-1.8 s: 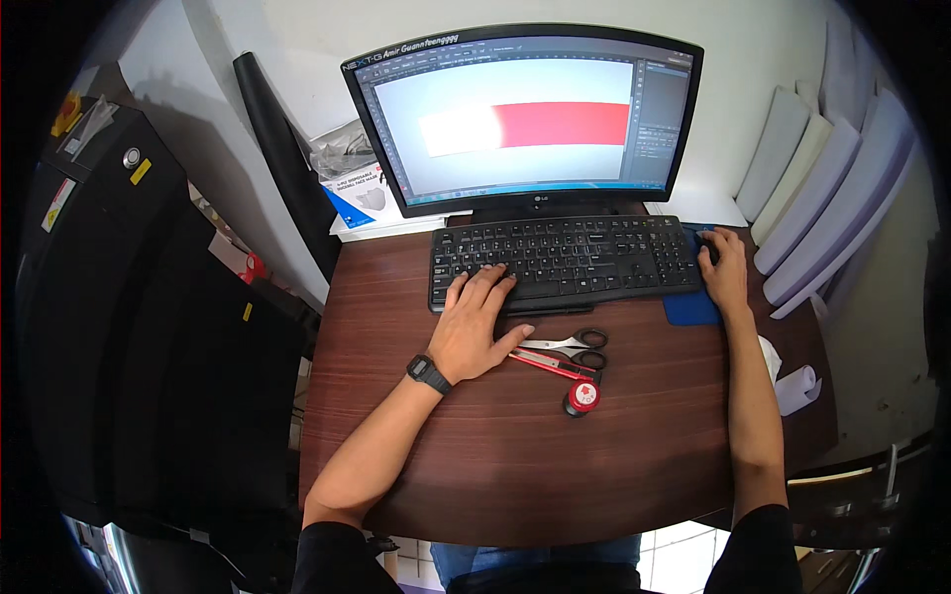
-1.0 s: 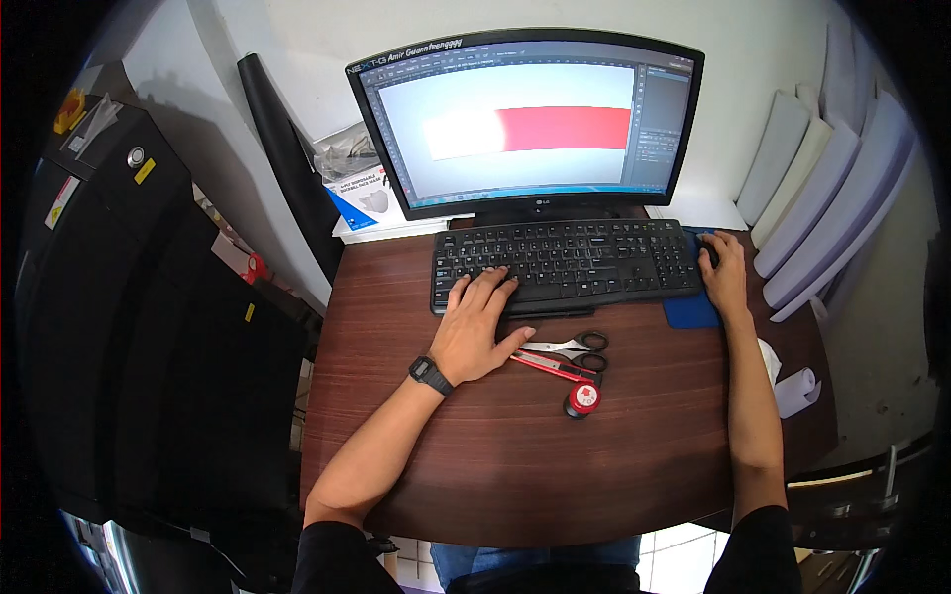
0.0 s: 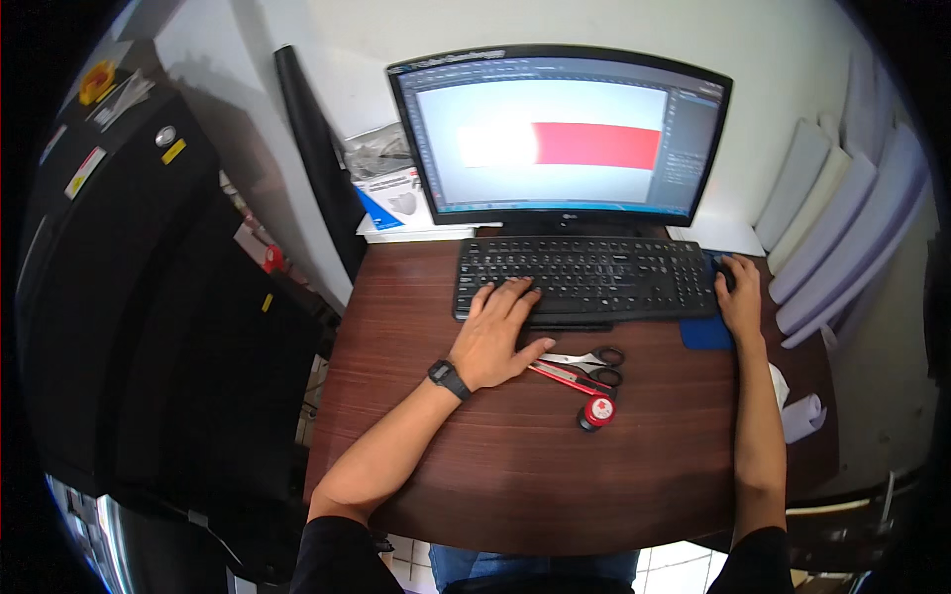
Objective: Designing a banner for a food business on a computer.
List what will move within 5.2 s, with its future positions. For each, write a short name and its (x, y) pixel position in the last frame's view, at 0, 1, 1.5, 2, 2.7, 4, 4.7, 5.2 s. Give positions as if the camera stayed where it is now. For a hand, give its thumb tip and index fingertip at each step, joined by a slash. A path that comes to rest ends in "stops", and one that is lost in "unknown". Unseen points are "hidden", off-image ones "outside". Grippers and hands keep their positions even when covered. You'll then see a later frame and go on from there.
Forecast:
left hand: (546, 342)/(535, 290) (551, 343)/(539, 291) (549, 344)/(536, 292) (545, 337)/(524, 284) (527, 323)/(502, 276) (531, 324)/(504, 276) (548, 343)/(538, 307) (548, 343)/(536, 307)
right hand: (721, 275)/(725, 258) (723, 276)/(726, 259) (721, 275)/(724, 258) (721, 275)/(725, 259) (700, 277)/(702, 265) (701, 277)/(707, 258) (720, 273)/(722, 259) (723, 274)/(724, 261)

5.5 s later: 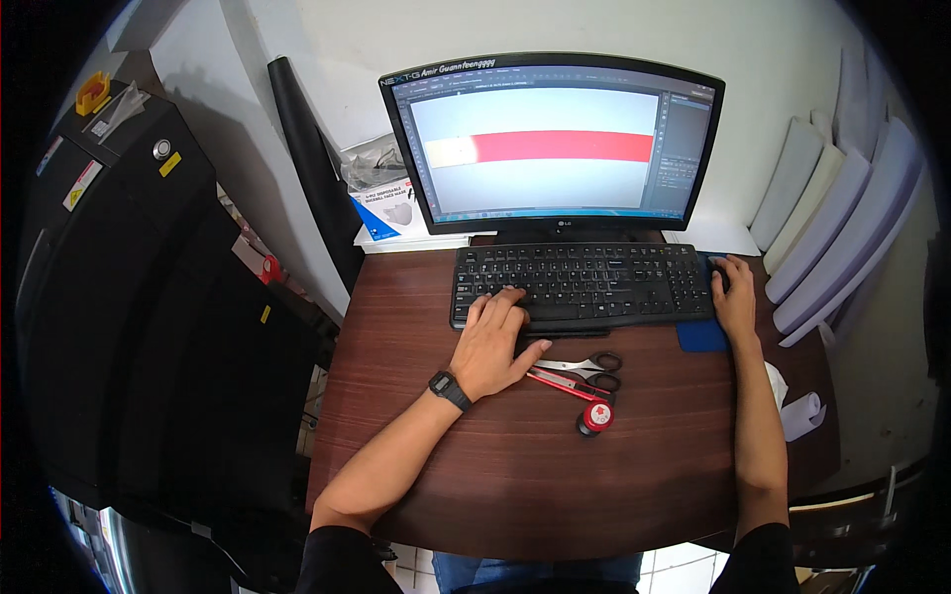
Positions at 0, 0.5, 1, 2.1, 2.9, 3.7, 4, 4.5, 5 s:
left hand: (543, 344)/(524, 315) (543, 343)/(527, 305) (527, 325)/(501, 288) (531, 331)/(509, 295) unknown

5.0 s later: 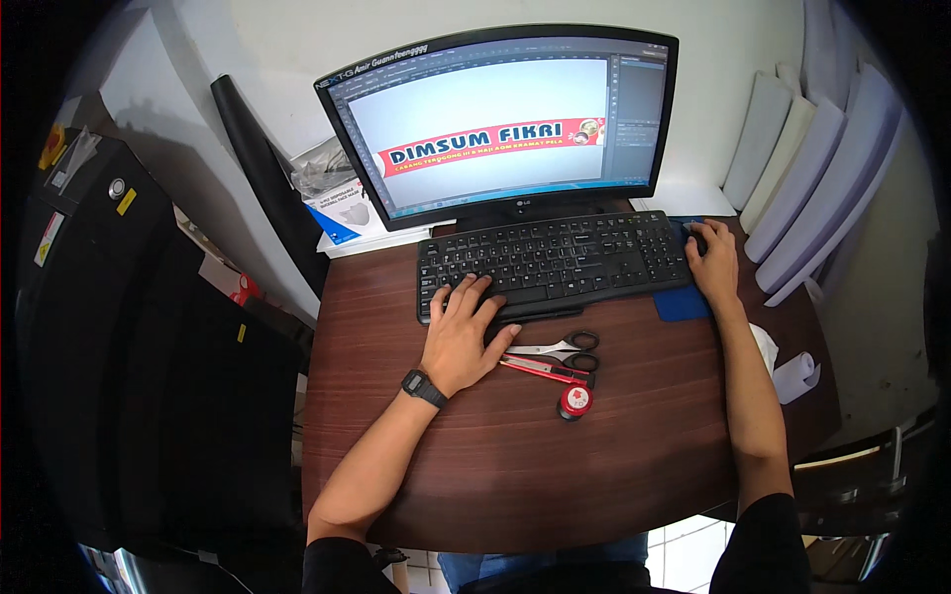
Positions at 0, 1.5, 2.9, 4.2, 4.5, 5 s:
left hand: (512, 329)/(500, 298) (497, 313)/(468, 278) unknown
right hand: (692, 239)/(695, 226) (680, 240)/(683, 243) (689, 236)/(693, 224) stops

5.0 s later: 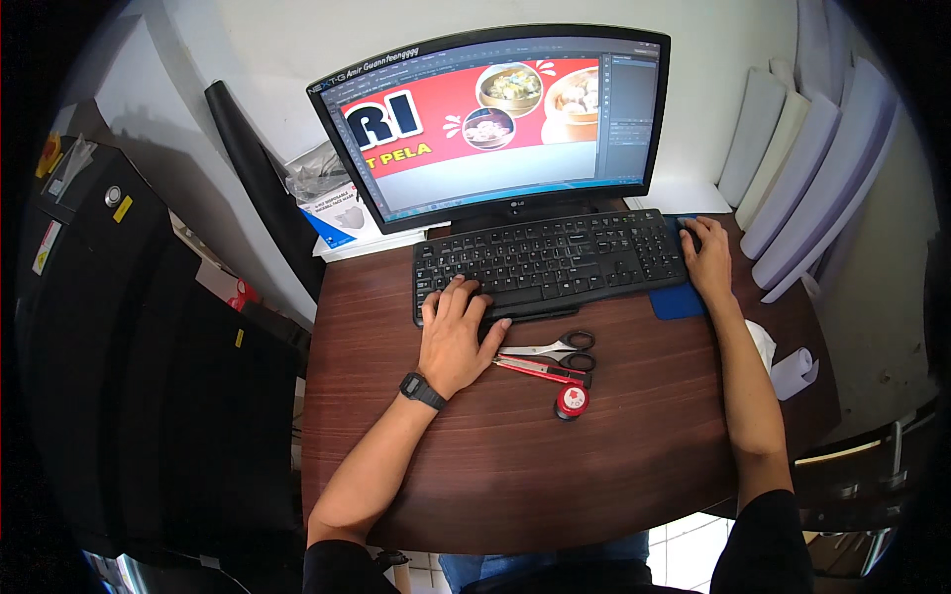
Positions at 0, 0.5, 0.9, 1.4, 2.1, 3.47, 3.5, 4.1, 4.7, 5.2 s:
left hand: (503, 322)/(486, 300) (489, 311)/(464, 291) (492, 313)/(470, 287) (502, 323)/(489, 297) unknown

